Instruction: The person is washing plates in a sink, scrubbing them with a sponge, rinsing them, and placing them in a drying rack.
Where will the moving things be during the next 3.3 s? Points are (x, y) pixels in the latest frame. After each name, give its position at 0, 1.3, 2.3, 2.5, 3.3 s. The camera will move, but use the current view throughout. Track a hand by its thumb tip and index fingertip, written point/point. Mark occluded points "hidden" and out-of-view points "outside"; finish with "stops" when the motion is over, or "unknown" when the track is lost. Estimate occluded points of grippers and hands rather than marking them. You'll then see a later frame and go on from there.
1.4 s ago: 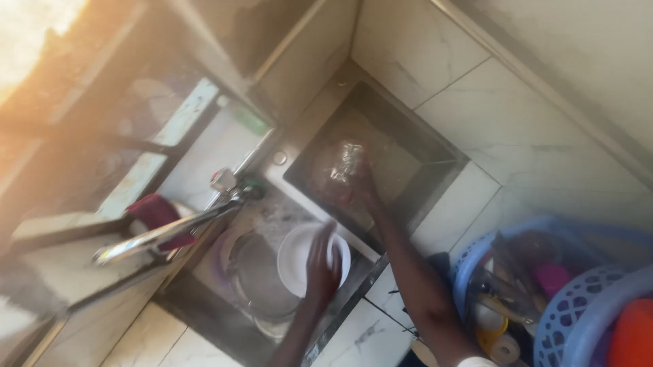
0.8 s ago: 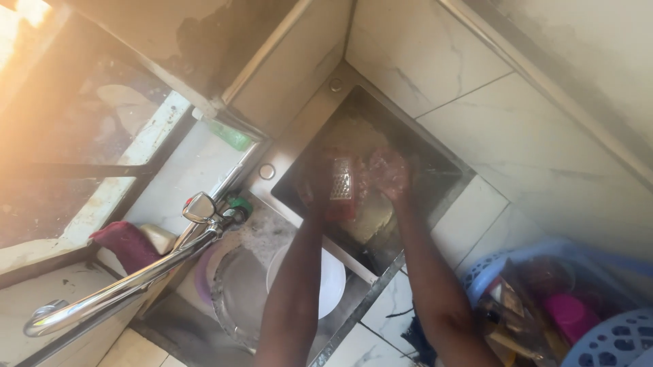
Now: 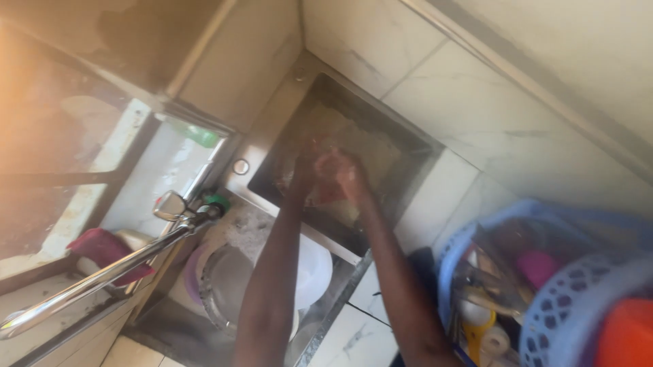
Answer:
red-framed metal grater: (326, 179) (488, 265) hidden hidden hidden
left hand: (323, 159)/(323, 156) (479, 273)/(463, 261) (569, 330)/(573, 307) (552, 332)/(556, 311) (491, 320)/(492, 309)
right hand: (344, 152)/(329, 154) (316, 247)/(328, 233) (322, 246)/(331, 234) (319, 243)/(330, 231) (315, 243)/(331, 230)

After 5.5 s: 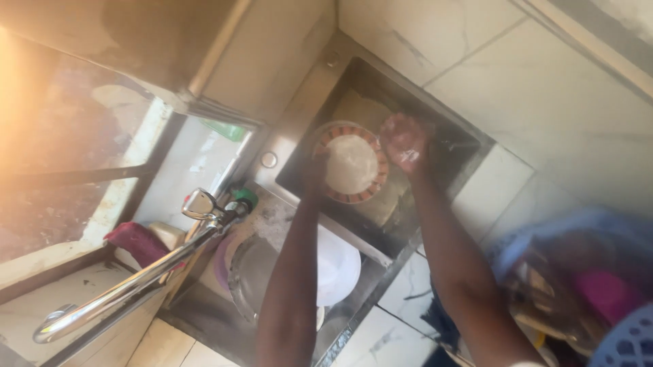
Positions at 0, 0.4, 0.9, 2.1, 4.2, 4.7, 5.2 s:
plate with orange striped rim: (350, 163) (354, 152) (353, 166) (313, 251) outside outside outside
left hand: (323, 142)/(317, 144) (335, 141)/(330, 139) (323, 142)/(321, 146) (352, 276)/(358, 240) unknown
right hand: (415, 128)/(399, 122) (391, 130)/(386, 131) (374, 164)/(387, 155) (335, 245)/(324, 220) outside outside outside

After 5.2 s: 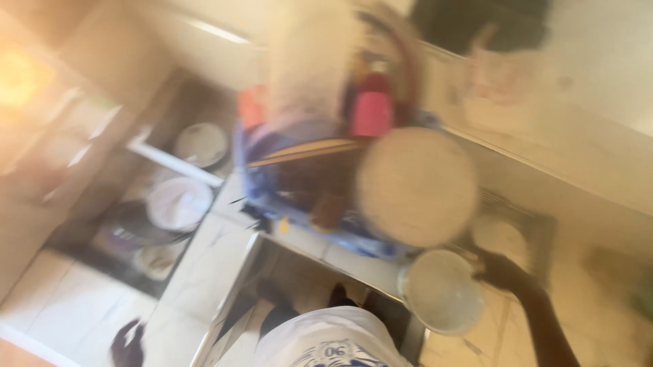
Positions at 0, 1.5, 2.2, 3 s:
white plate with red flowers: (201, 145) (214, 148) (200, 135) (214, 137)
left hand: (141, 319)/(141, 314) (206, 150)/(199, 155) (194, 135)/(189, 143) (199, 131)/(198, 143)
right hand: (474, 277)/(468, 246) (243, 153)/(244, 153) (221, 133)/(234, 143) (202, 118)/(196, 123)

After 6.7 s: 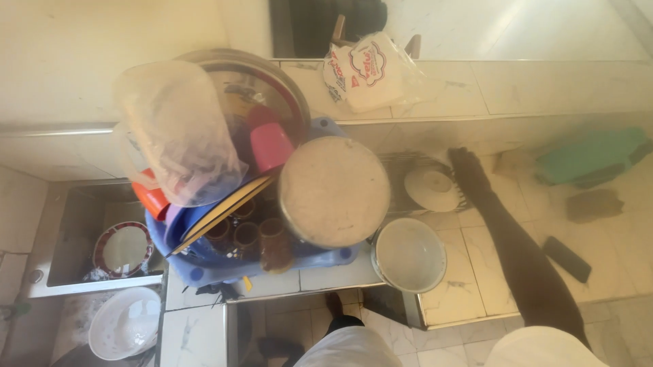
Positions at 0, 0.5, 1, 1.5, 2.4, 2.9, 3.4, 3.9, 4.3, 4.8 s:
plate with red patterned rim: (123, 249) (123, 249) (123, 249) (123, 249) (132, 246) (139, 252) (156, 251) (111, 228) (94, 223) (20, 243)
right hand: (446, 163)/(450, 148) (429, 193)/(421, 174) (422, 212)/(427, 180) (268, 328)/(270, 323) (168, 233)/(169, 234) (132, 240)/(141, 229) (144, 236)/(167, 231) (135, 209)/(158, 210) (119, 213)/(124, 204) (51, 228)/(50, 221)

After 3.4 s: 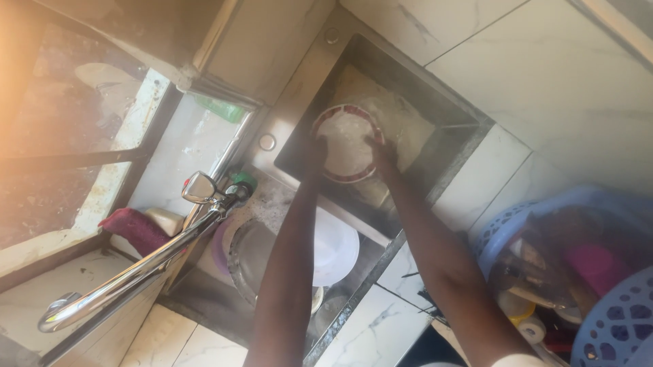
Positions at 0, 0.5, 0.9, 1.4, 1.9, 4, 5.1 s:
plate with red patterned rim: (347, 144) (371, 132) (388, 140) (397, 211) (505, 316) outside hidden
left hand: (321, 124)/(313, 122) (358, 102)/(350, 122) (350, 146)/(337, 131) (366, 135)/(364, 136) (326, 171)/(306, 154) unknown
right hand: (362, 133)/(375, 134) (404, 121)/(411, 128) (418, 143)/(428, 131) (430, 199)/(433, 183) (579, 278)/(606, 241) outside outside

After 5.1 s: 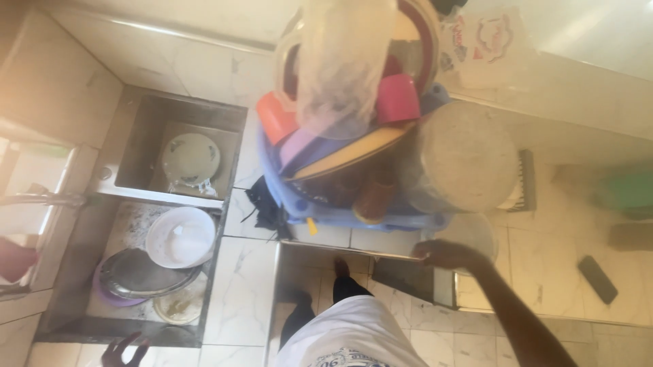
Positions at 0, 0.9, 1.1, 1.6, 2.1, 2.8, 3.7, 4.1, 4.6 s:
white plate with blue-green motifs: (192, 159) (192, 159) (192, 163) (189, 159) (175, 155) (202, 154) (137, 112) (63, 95) (148, 156)
white plate with brownish flowers: hidden hidden hidden hidden hidden hidden (168, 170) (90, 145) (113, 188)
left hand: (152, 336)/(141, 326) (148, 212)/(152, 204) (164, 182)/(170, 185) (187, 181)/(181, 181) (145, 149)/(158, 163) (171, 169)/(181, 182) (165, 174)/(166, 177) (65, 143)/(70, 146) (86, 182)/(96, 189)
right hand: (422, 261)/(414, 259) (230, 166)/(233, 165) (220, 164)/(228, 150) (213, 149)/(218, 137) (212, 153)/(222, 145) (231, 148)/(238, 148) (180, 117)/(179, 104) (138, 108)/(133, 94) (179, 139)/(199, 133)

